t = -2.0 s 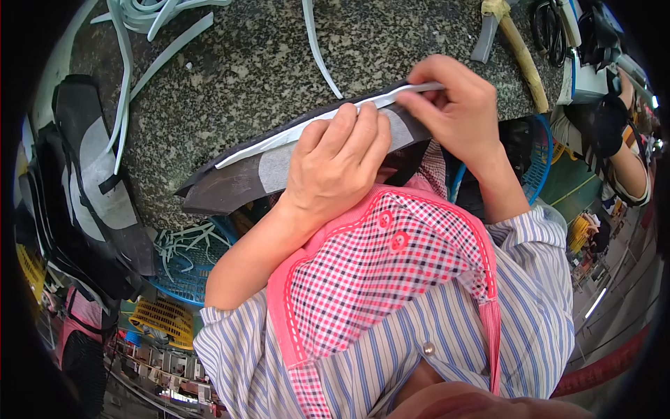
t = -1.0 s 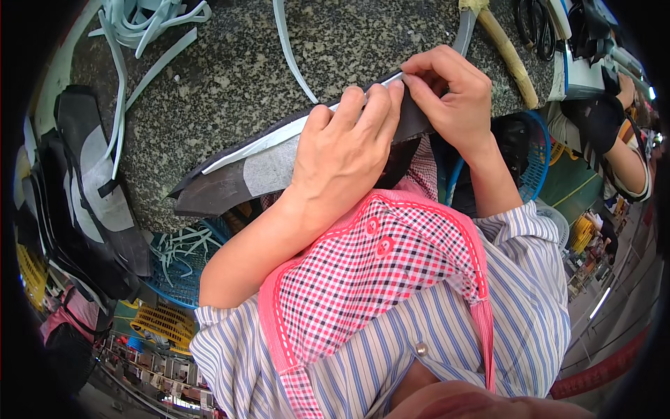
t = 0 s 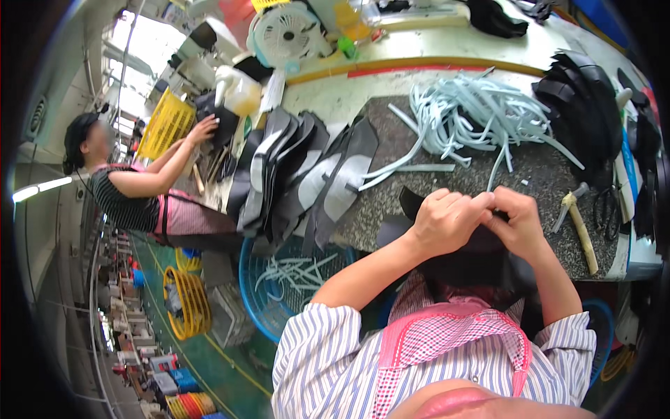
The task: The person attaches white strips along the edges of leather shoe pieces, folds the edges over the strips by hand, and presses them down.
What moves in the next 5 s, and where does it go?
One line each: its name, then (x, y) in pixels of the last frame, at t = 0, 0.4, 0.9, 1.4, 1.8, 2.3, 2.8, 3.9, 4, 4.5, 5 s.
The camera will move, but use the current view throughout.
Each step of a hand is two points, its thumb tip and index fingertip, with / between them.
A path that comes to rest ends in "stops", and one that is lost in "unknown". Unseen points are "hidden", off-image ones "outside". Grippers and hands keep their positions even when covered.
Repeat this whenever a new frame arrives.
black leather shoe piece with grey lining patch: (461, 257) (481, 256) (471, 237) (470, 245) (473, 247) (472, 239) (470, 247) (465, 249) (465, 249) (462, 246) (459, 248)
white foam strip: (478, 235) (479, 234) (480, 233) (518, 235) (520, 230) hidden hidden hidden hidden hidden hidden
left hand: (483, 213)/(488, 197) (479, 206)/(500, 192) (461, 217)/(463, 191) (454, 264)/(459, 250) (458, 269)/(465, 250) (482, 266)/(486, 252) (499, 252)/(500, 242) (509, 261)/(516, 250) (507, 262)/(516, 251) (511, 260)/(519, 251) (485, 285)/(501, 274)
right hand: (486, 216)/(488, 206) (496, 243)/(508, 235) (476, 270)/(478, 260) (478, 269)/(476, 258) (493, 272)/(495, 254) (501, 256)/(503, 252) (525, 258)/(529, 240) (534, 227)/(534, 232) (531, 232)/(532, 236) (540, 234)/(538, 221) (483, 259)/(480, 241)

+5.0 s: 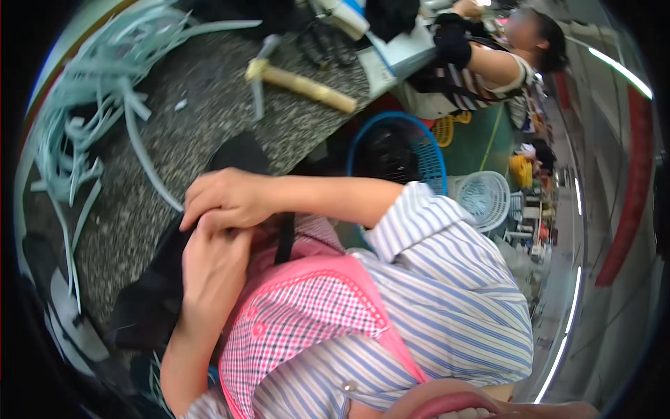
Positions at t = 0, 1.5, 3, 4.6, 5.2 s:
black leather shoe piece with grey lining patch: (180, 246) (194, 249) (168, 224) (181, 219) (184, 222)
left hand: (245, 241)/(248, 214) (164, 289)/(157, 268) (200, 261)/(172, 241) (200, 248)/(196, 226) (209, 249)/(207, 232)
right hand: (211, 229)/(192, 211) (216, 243)/(180, 250) (202, 229)/(175, 230) (212, 236)/(199, 220) (226, 225)/(208, 211)

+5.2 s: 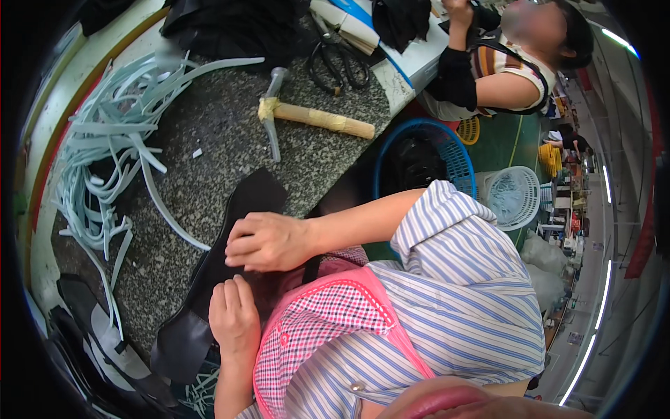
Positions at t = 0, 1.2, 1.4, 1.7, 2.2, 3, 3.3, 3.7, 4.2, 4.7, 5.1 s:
black leather shoe piece with grey lining patch: (215, 272) (185, 246) (209, 254) (191, 242) outside hidden hidden hidden hidden hidden hidden
black leather shoe piece with grey lining patch: (113, 346) (113, 346) (113, 346) (113, 346) (115, 343) (221, 263) (219, 260) (215, 264) stops
white foam strip: (157, 201) (157, 201) (157, 201) (157, 201) (157, 201) (157, 201) (153, 190) (136, 174) (153, 239) (199, 303) (189, 304)
left hand: (242, 292)/(237, 278) (200, 301)/(176, 251) (199, 287)/(188, 233) (172, 262)/(168, 236) (116, 340)/(102, 350) (201, 301)/(183, 284) (246, 286)/(202, 253) (151, 203)/(144, 209) (158, 268)/(137, 225) (211, 330)/(195, 314) (177, 326)/(173, 325)
right hand: (254, 269)/(235, 260) (204, 278)/(177, 247) (200, 258)/(184, 247) (198, 237)/(181, 216) outside (191, 210)/(197, 181) (149, 177)/(172, 147) (156, 124)/(167, 116) (171, 266)/(166, 266) (208, 284)/(201, 280) (194, 294)/(190, 291)

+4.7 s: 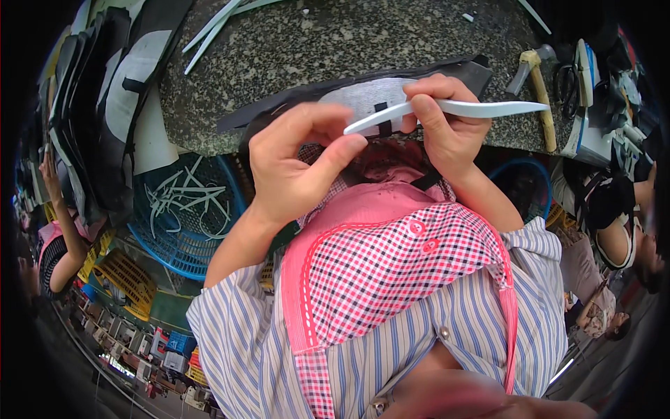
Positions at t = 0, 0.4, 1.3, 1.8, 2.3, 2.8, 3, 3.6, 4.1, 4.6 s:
black leather shoe piece with grey lining patch: (372, 100) (372, 100) (348, 108) (353, 111) (360, 114) (368, 111) (360, 109) (359, 110) (368, 109) (366, 105)
white foam strip: (440, 106) (359, 95) (342, 88) (368, 79) (364, 76) (371, 75) (368, 72) (372, 74) (375, 76) (371, 71)
left hand: (353, 139)/(347, 109) (277, 104)/(275, 98) (271, 104)/(269, 93) (299, 121)/(312, 94) (332, 117)/(346, 92) (345, 117)/(359, 88) (381, 119)/(386, 98) (390, 117)/(400, 95) (386, 117)/(407, 88) (412, 110)/(425, 85)
right hand: (413, 100)/(407, 89) (342, 94)/(347, 86) (338, 84)/(343, 79) (368, 88)/(370, 80) (370, 88)/(373, 76) (392, 85)/(398, 77) (398, 90)/(402, 79) (416, 87)/(421, 82) (437, 80)/(445, 70) (450, 78)/(456, 71)

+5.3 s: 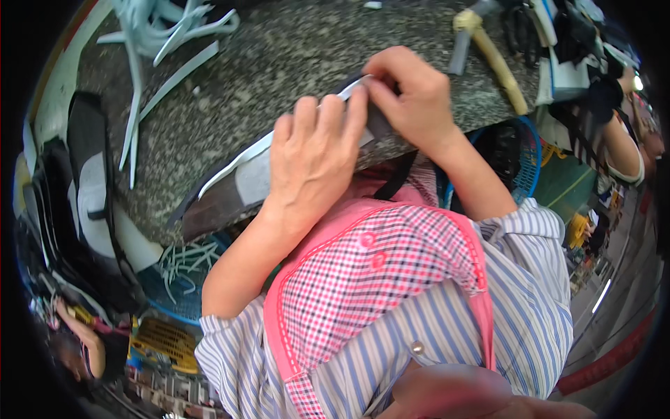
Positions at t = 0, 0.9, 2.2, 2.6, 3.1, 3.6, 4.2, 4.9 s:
black leather shoe piece with grey lining patch: (283, 162) (277, 142) (279, 136) (297, 135) (312, 145) stops
white foam strip: (274, 136) (248, 167) (308, 117) (346, 143) (363, 120) stops
curved glossy black leather heel piece: hidden (596, 50) (572, 25) (597, 46) (565, 84) (523, 134) (476, 89) (460, 79)
left hand: (342, 133)/(351, 93) (314, 129)/(330, 87) (296, 168)/(283, 137) (394, 141)/(407, 107) (566, 139)/(580, 34) (523, 110)/(522, 80) (435, 27)/(427, 4) (401, 17)/(398, 1)
right hand: (370, 79)/(370, 68) (339, 81)/(347, 73) (590, 38)/(590, 39) (605, 66)/(611, 65) (583, 103)/(592, 108) (532, 76)/(532, 65) (514, 51)/(513, 30) (506, 43)/(493, 18)

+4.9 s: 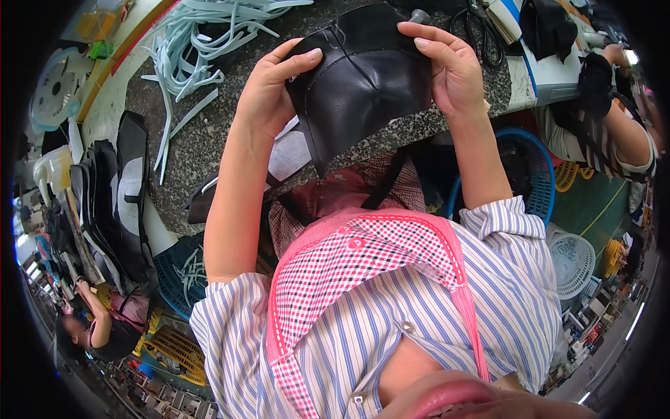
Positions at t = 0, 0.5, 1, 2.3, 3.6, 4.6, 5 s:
black leather shoe piece with grey lining patch: (285, 159) (285, 159) (285, 159) (285, 159) (260, 162) (281, 144) (286, 140)
white foam strip: (287, 128) (287, 128) (287, 128) (287, 128) hidden (284, 128) (307, 116)
curved glossy black leather heel piece: (361, 84) (361, 82) (372, 97) (560, 28) hidden hidden hidden
left hand: (317, 53)/(321, 40) (319, 54)/(324, 42) (335, 82)/(338, 57) (280, 151)/(268, 123) (230, 128)/(220, 117) (251, 117)/(240, 97) (270, 143)/(265, 134)
right hand: (420, 43)/(404, 26) (420, 43)/(402, 27) (432, 56)/(419, 37) (534, 37)/(546, 33) (251, 129)/(254, 115) (310, 162)/(304, 152) (309, 166)/(302, 155)

